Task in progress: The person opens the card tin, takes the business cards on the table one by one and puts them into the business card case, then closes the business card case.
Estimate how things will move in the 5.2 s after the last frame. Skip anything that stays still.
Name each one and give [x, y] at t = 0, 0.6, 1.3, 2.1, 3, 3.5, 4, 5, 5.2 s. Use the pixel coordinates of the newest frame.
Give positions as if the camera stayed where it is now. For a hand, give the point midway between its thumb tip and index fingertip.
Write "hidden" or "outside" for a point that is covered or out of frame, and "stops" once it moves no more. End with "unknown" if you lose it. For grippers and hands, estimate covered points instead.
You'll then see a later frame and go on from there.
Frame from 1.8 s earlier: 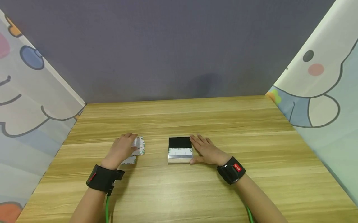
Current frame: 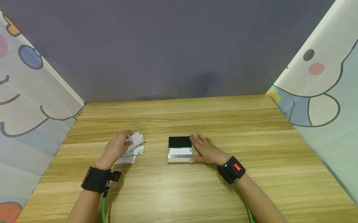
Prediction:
white business card with leafy border: [133, 141] [151, 141] [177, 140] [181, 146] [182, 149] [183, 152] stops
left hand: [129, 141] [148, 138] [175, 138] [180, 144] [180, 151] [180, 154] [179, 153] [137, 146] [132, 148]

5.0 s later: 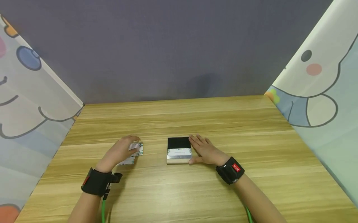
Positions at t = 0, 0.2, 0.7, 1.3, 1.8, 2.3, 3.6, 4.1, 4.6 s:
white business card with leafy border: [134, 149] [133, 149] [132, 149] [132, 148] [132, 148] [137, 146] [179, 144] [180, 147] [181, 149]
left hand: [136, 147] [131, 149] [127, 150] [126, 149] [124, 146] [133, 143] [178, 141] [180, 144] [180, 146]

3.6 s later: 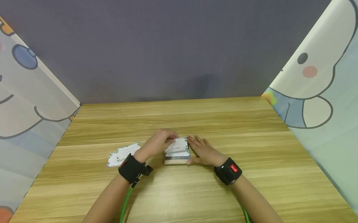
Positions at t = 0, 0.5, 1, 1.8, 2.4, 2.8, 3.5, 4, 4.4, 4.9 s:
white business card with leafy border: [177, 145] [178, 148] [179, 150] [179, 153] stops
left hand: [176, 142] [178, 145] [178, 147] [178, 153] [179, 154] [164, 148] [131, 149] [124, 154] stops

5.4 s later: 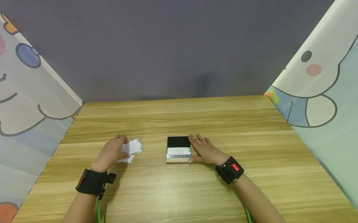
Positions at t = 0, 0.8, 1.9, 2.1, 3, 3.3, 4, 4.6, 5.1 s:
white business card with leafy border: [131, 147] [135, 144] [172, 141] [178, 141] [180, 147] [180, 148] [181, 151] stops
left hand: [124, 152] [127, 146] [168, 139] [174, 140] [177, 145] [177, 147] [178, 152] [178, 153] [158, 147]

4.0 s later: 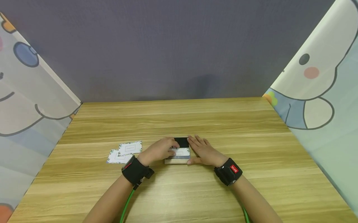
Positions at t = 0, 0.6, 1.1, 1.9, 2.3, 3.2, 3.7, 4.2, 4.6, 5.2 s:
white business card with leafy border: [130, 148] [130, 148] [130, 148] [132, 148] [133, 149] [132, 147] [136, 146] [149, 145] [164, 143] [179, 144]
left hand: [177, 153] [177, 154] [157, 148] [124, 149] [123, 149] [123, 149] [125, 145] [140, 144] [156, 141] [172, 143]

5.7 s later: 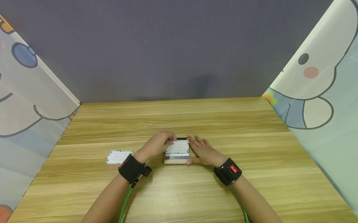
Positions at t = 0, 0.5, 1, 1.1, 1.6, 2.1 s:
left hand: [174, 144] [173, 147] [173, 152] [174, 153] [175, 155] [171, 151]

